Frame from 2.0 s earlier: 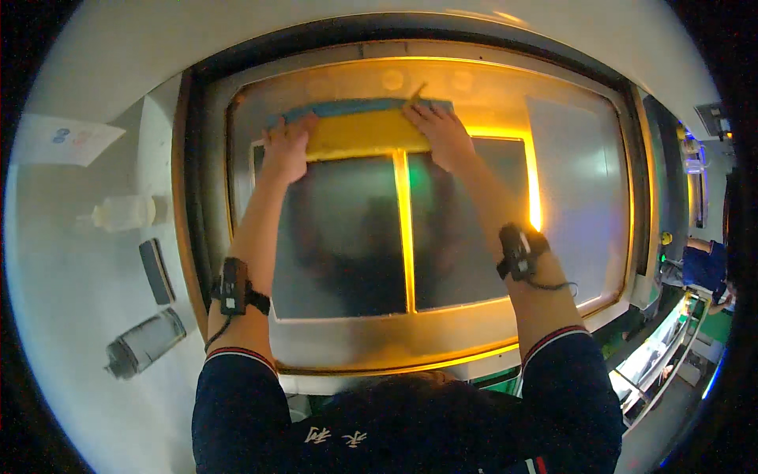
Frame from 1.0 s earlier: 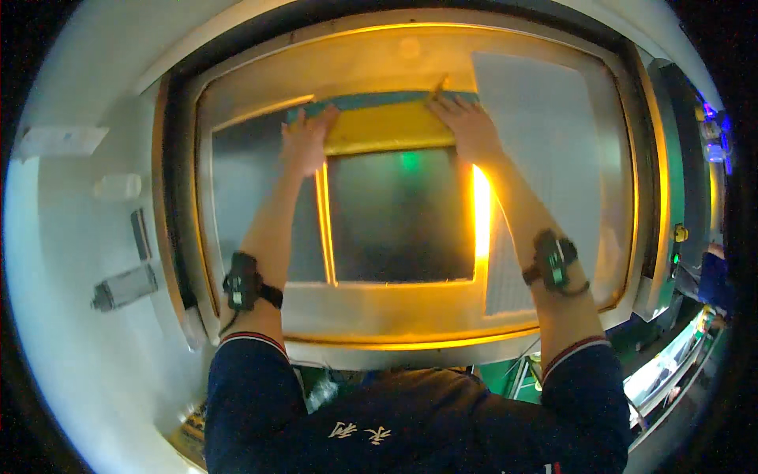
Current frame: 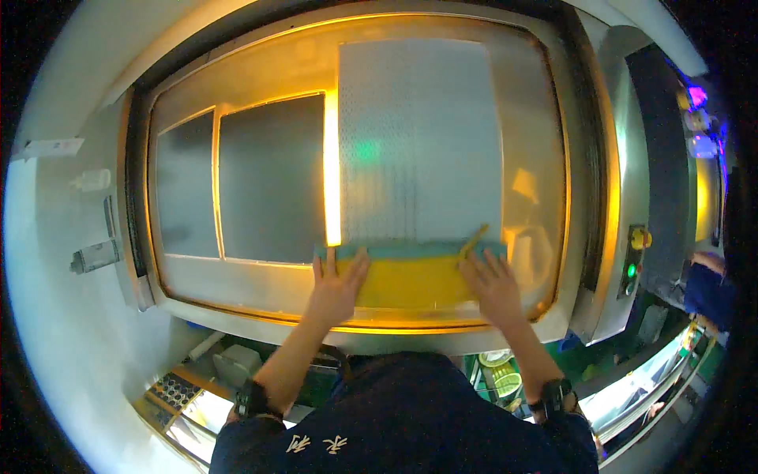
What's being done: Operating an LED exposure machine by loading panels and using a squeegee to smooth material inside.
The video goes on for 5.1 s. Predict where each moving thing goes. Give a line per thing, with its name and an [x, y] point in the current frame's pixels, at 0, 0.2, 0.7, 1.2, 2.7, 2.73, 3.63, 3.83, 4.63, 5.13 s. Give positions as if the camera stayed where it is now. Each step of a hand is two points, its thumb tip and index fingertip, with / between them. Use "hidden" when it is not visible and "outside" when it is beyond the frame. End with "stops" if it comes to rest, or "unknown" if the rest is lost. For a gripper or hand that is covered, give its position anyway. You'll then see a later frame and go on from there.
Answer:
yellow squeegee with blue edge: [411, 276] [412, 174] [389, 37] [402, 309] [448, 34] [448, 37] [453, 246] [427, 292] [359, 252] [345, 228]
sliding exposure frame with hinged lid: [349, 172] [349, 172] [349, 172] [349, 172] [349, 172] [349, 172] [349, 170] [338, 185] hidden hidden
sliding exposure frame with hinged lid: hidden hidden hidden hidden hidden hidden hidden hidden [327, 77] [304, 151]
left hand: [353, 290]/[367, 258] [350, 186]/[362, 148] [331, 45]/[345, 23] [344, 342]/[366, 313] [394, 67]/[414, 41] [395, 62]/[415, 37] [391, 305]/[403, 277] [375, 335]/[390, 317] [308, 274]/[313, 248] [254, 266]/[276, 276]
right hand: [479, 287]/[465, 264] [487, 173]/[466, 147] [461, 48]/[434, 26] [463, 350]/[451, 324] [521, 82]/[498, 54] [521, 77]/[499, 49] [505, 302]/[486, 281] [480, 325]/[459, 313] [408, 367]/[419, 351] [423, 359]/[432, 346]

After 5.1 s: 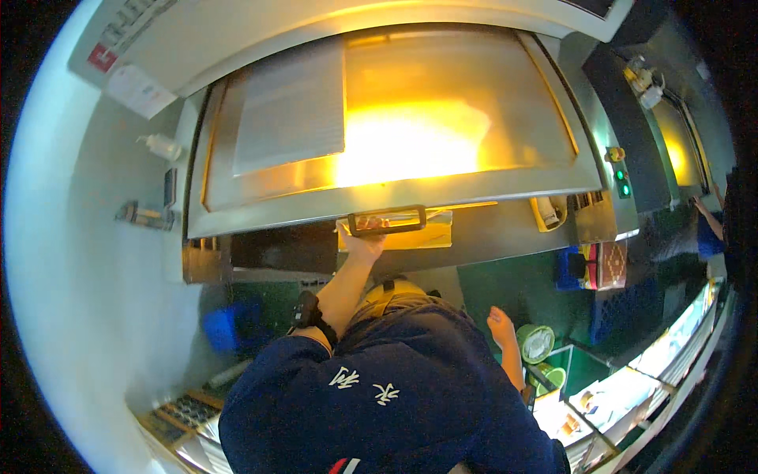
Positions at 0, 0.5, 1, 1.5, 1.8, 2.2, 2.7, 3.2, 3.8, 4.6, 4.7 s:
sliding exposure frame with hinged lid: [391, 124] [316, 203] [192, 98] stops
large grey panel: [290, 109] [280, 145] [273, 179] [315, 202] [395, 372] [345, 464] outside hidden hidden hidden hidden
large dark panel: hidden hidden hidden hidden hidden outside outside outside [496, 456] [294, 187] [290, 181]
left hand: [335, 225]/[361, 226] [319, 261]/[340, 280] [302, 201]/[322, 171] [232, 214]/[243, 210] [318, 282]/[328, 279] [381, 418]/[397, 408] [402, 410]/[414, 400] [415, 412]/[420, 408] [497, 379]/[509, 372] [245, 214]/[245, 208] [241, 212]/[241, 207]
right hand: [487, 319]/[491, 308] [406, 259]/[400, 254] [353, 182]/[363, 186] [358, 265]/[365, 267] [356, 424]/[360, 417] [292, 430]/[295, 423] [313, 454]/[310, 440] outside [377, 466]/[385, 458] outside outside

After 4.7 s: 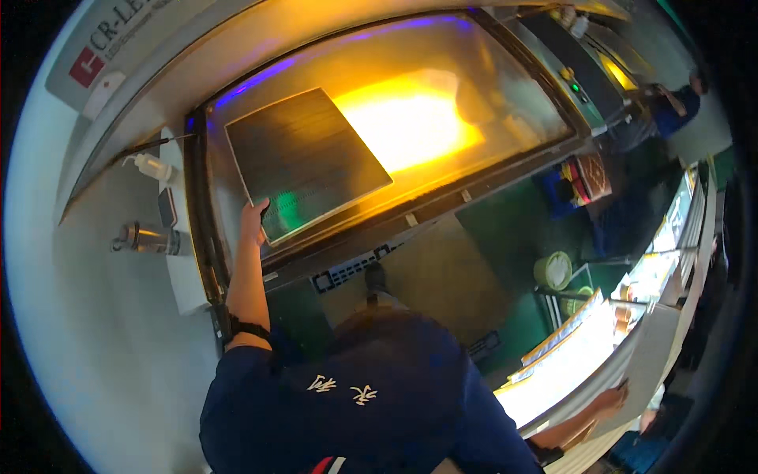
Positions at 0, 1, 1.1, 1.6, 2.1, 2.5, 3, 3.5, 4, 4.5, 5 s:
yellow squeegee with blue edge: [358, 168] [358, 168] [358, 168] [358, 168] hidden hidden hidden hidden [547, 273] [414, 214] [298, 178]
sliding exposure frame with hinged lid: [243, 50] [243, 50] [243, 50] [243, 50] [355, 123] [387, 135] [381, 158] stops
large dark panel: [308, 161] [280, 141] [285, 153] [286, 143] [277, 141] stops
light speckled panel: [642, 365] [392, 109] [401, 118] [395, 109] stops
left hand: [266, 201]/[262, 200] [289, 195]/[283, 181] [289, 194]/[283, 181] [289, 191]/[283, 176] [384, 246]/[397, 223] [351, 199]/[331, 179] [352, 210]/[332, 180] [357, 210]/[336, 181] unknown
right hand: [621, 385]/[628, 381] [441, 161]/[432, 136] [436, 164]/[431, 136] [437, 97]/[458, 59] [479, 157]/[483, 147] [444, 248]/[453, 240] [447, 284]/[434, 273] [471, 230]/[465, 224] [548, 315]/[548, 309] [487, 189]/[467, 175] [330, 136]/[310, 126]

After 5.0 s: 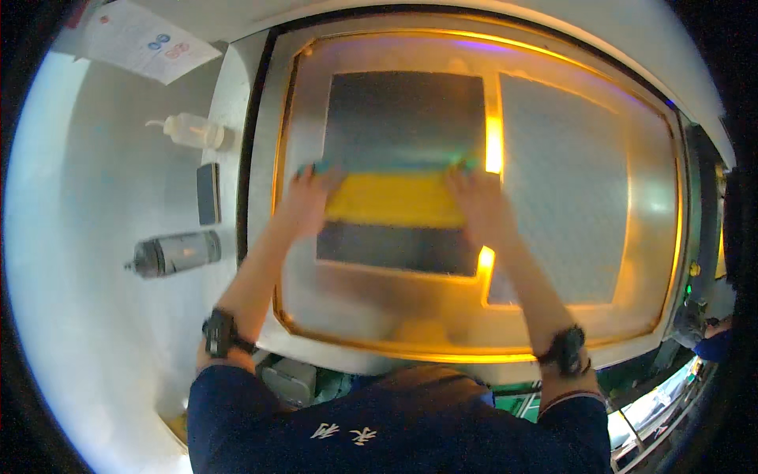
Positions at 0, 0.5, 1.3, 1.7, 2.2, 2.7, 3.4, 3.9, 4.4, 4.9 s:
yellow squeegee with blue edge: [393, 193] [394, 263] [463, 189] [477, 354] [523, 102] [520, 143] [564, 94] [576, 159] [571, 318] [442, 408]
left hand: [319, 207]/[342, 170] [317, 274]/[339, 241] [390, 194]/[416, 162] [398, 361]/[426, 332] [475, 106]/[495, 82] [477, 150]/[489, 116] [538, 94]/[553, 75] [544, 165]/[561, 137] [527, 355]/[547, 323] [451, 437]/[436, 427]
right hand: [471, 207]/[452, 174] [465, 284]/[454, 251] [531, 220]/[524, 188] [527, 364]/[522, 343] [591, 129]/[574, 100] [585, 170]/[577, 140] [625, 123]/[613, 100] [623, 181]/[617, 159] [653, 280]/[661, 260] [668, 281]/[683, 275]

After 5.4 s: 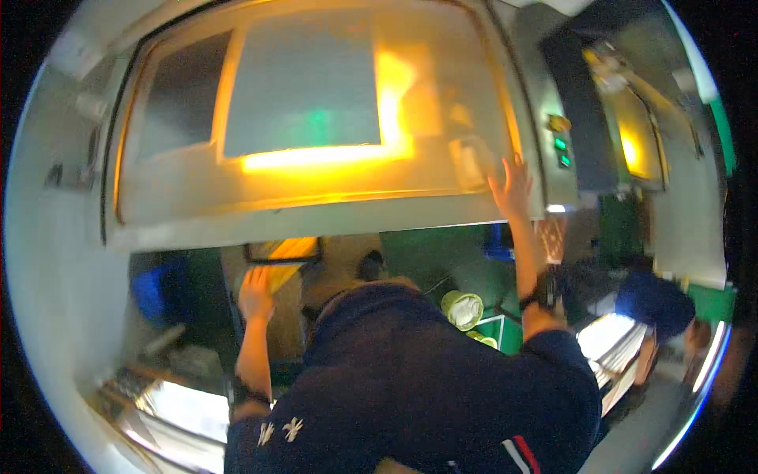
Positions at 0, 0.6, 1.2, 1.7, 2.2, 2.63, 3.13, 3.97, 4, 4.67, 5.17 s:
yellow squeegee with blue edge: [282, 261] [322, 198] [315, 202] [309, 206] [309, 206] [309, 206] [309, 206] [309, 206] [309, 206] hidden hidden
sliding exposure frame with hinged lid: hidden hidden hidden hidden hidden [270, 69] [284, 107] [187, 78] [179, 75] [270, 75] [270, 75]
sliding exposure frame with hinged lid: [314, 107] [314, 107] [307, 100] [303, 52] [258, 14] [258, 14] hidden hidden hidden hidden hidden
left hand: [266, 290]/[266, 268] [288, 248]/[286, 236] [248, 254]/[247, 248] [249, 266]/[245, 256] [253, 293]/[245, 282] [208, 281]/[203, 269] [181, 270]/[188, 250] unknown
right hand: [492, 177]/[506, 156] [399, 208]/[409, 187] [385, 205]/[393, 187] [364, 112]/[369, 97] [309, 74]/[315, 49] [289, 158]/[287, 132] [274, 247]/[296, 240] [288, 159]/[318, 141] [292, 155]/[324, 142] [334, 151]/[359, 143] [287, 135]/[289, 126]

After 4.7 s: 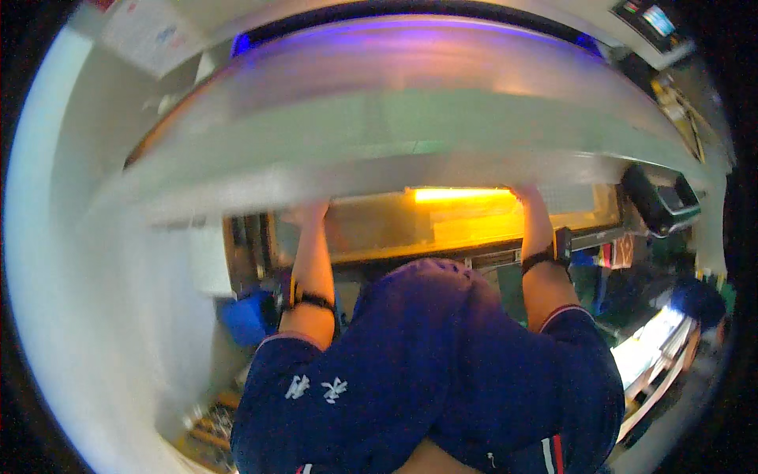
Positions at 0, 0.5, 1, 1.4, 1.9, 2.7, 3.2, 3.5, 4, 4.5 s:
small dark panel: hidden hidden [350, 211] hidden hidden [379, 96] [375, 98] [398, 94] [375, 144] hidden
small dark panel: [453, 153] [453, 153] [453, 153] hidden hidden [473, 134] [461, 128] [487, 142] [441, 165] hidden
large grey panel: hidden hidden [565, 194] [539, 167] [517, 202] [587, 344] [579, 409] [587, 415] [589, 411] hidden
left hand: [336, 176]/[317, 164] [289, 198]/[285, 202] [319, 217]/[292, 216] [361, 186]/[340, 170] [367, 150]/[345, 141] [324, 144]/[326, 148] [362, 148]/[348, 132] [380, 156]/[343, 144] [369, 169]/[366, 168] [359, 190]/[358, 182]
right hand: [510, 178]/[527, 173] [501, 165]/[493, 155] [560, 177]/[582, 176] [552, 203]/[563, 194] [562, 217]/[564, 222] [517, 384]/[513, 377] [526, 406]/[522, 400] [543, 391]/[541, 384] [474, 170]/[496, 162] [458, 173]/[482, 166]

